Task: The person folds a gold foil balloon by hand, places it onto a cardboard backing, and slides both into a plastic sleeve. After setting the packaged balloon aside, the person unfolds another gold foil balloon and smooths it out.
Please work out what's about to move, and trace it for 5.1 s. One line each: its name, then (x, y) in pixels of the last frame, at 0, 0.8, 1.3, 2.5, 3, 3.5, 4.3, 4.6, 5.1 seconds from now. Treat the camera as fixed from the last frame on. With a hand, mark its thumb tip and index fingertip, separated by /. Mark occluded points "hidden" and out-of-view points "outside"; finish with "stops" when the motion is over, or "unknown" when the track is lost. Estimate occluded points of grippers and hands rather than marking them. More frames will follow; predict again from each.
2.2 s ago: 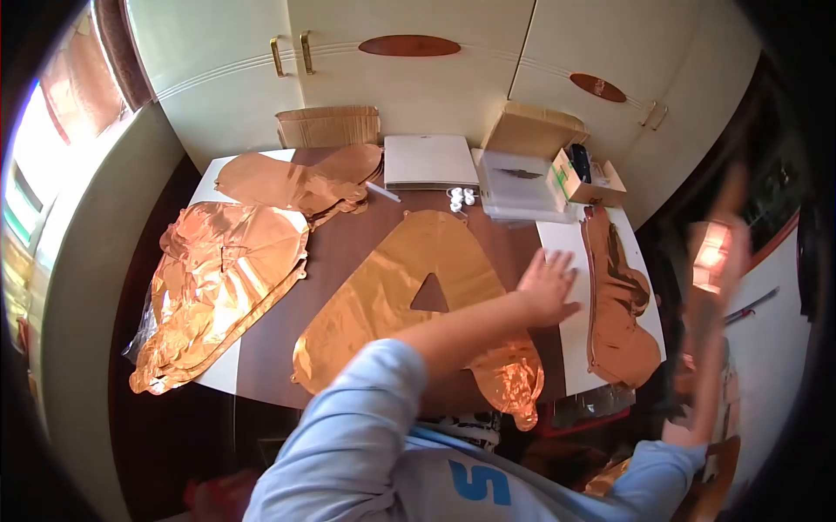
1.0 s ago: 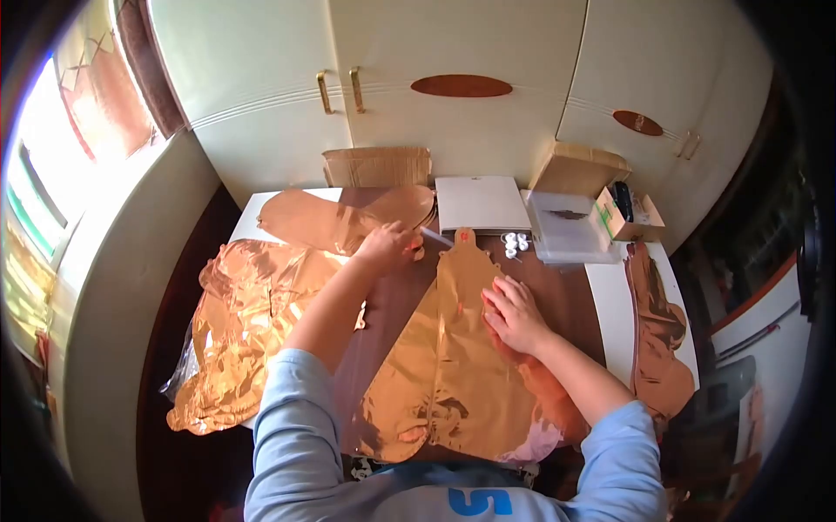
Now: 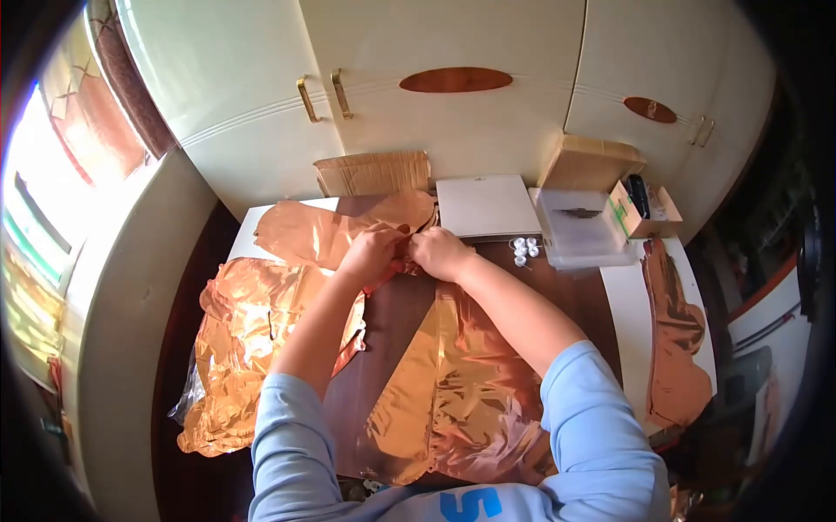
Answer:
bent gold foil letter balloon: (342, 232) (339, 233) (325, 179) (493, 316) (542, 281) (497, 236) (483, 391) stops
left hand: (398, 256)/(404, 237) (388, 232)/(384, 227) (291, 179)/(294, 189) (414, 464)/(425, 460) (463, 464)/(460, 428) (470, 441)/(467, 395) (444, 443)/(437, 397) (442, 440)/(439, 394) (442, 414)/(439, 377)
right hand: (415, 255)/(419, 254) (407, 252)/(408, 242) (404, 263)/(408, 240) (521, 320)/(531, 311) (645, 236)/(640, 224) (613, 141)/(611, 127) (532, 469)/(529, 464) (530, 471)/(530, 463) (534, 441)/(549, 413)

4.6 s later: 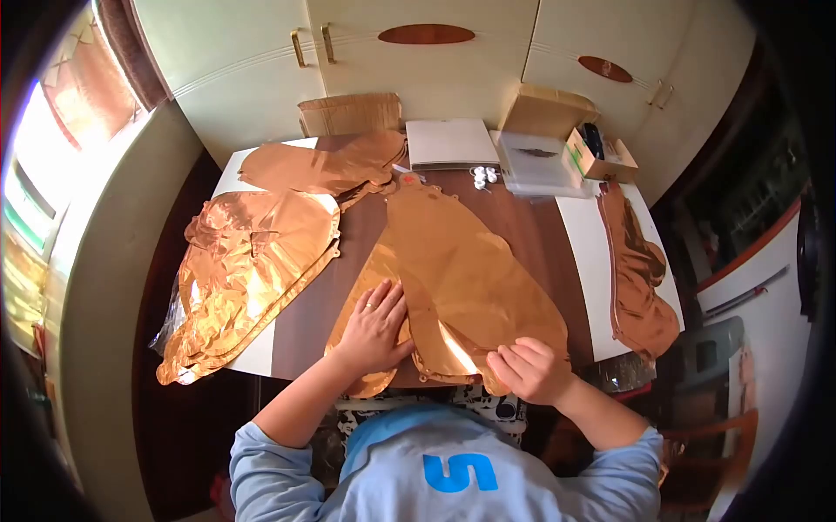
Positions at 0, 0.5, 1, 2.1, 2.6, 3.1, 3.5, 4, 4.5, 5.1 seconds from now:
bent gold foil letter balloon: (451, 281) (451, 284) (451, 276) (448, 287) (447, 287) (444, 297) (454, 307) (457, 309) (463, 317) (452, 309)
left hand: (412, 340)/(407, 290) (411, 306)/(407, 268) (438, 304)/(431, 264) unknown
right hand: (501, 366)/(499, 355) (500, 332)/(513, 305) (488, 245)/(498, 240) (469, 269)/(461, 240) (467, 276)/(463, 239) (468, 282)/(467, 244) (467, 281)/(463, 243) (488, 278)/(495, 237) (519, 386)/(511, 391) (491, 363)/(490, 351)

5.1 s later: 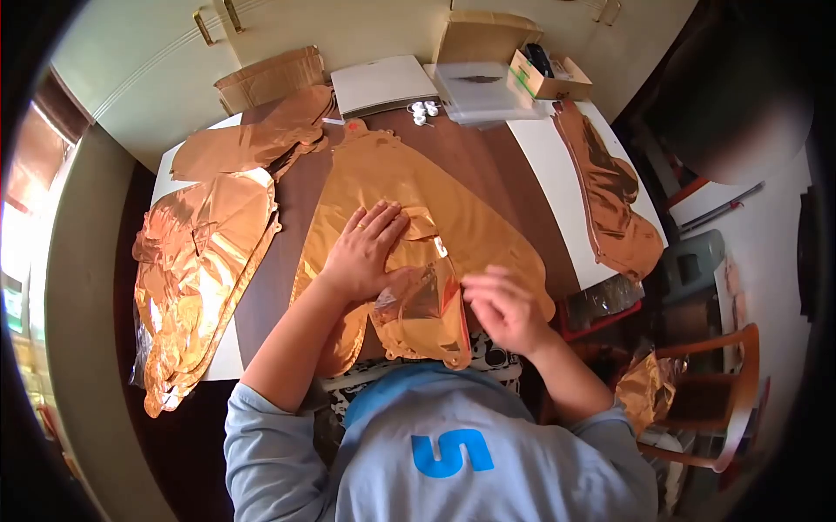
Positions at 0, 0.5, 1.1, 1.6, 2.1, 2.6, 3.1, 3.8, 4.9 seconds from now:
left hand: (412, 270)/(404, 214) (413, 270)/(405, 213) (446, 270)/(416, 211) (447, 273)/(415, 210) (444, 277)/(415, 209) (445, 276)/(419, 208) (442, 275)/(414, 210) (445, 278)/(411, 208) (429, 272)/(408, 213)
right hand: (468, 313)/(463, 300) (448, 303)/(443, 267) (445, 311)/(442, 268) (443, 321)/(443, 270) (452, 324)/(450, 271) (469, 349)/(458, 321) (461, 307)/(455, 281) (455, 308)/(452, 269) (516, 268)/(544, 244)

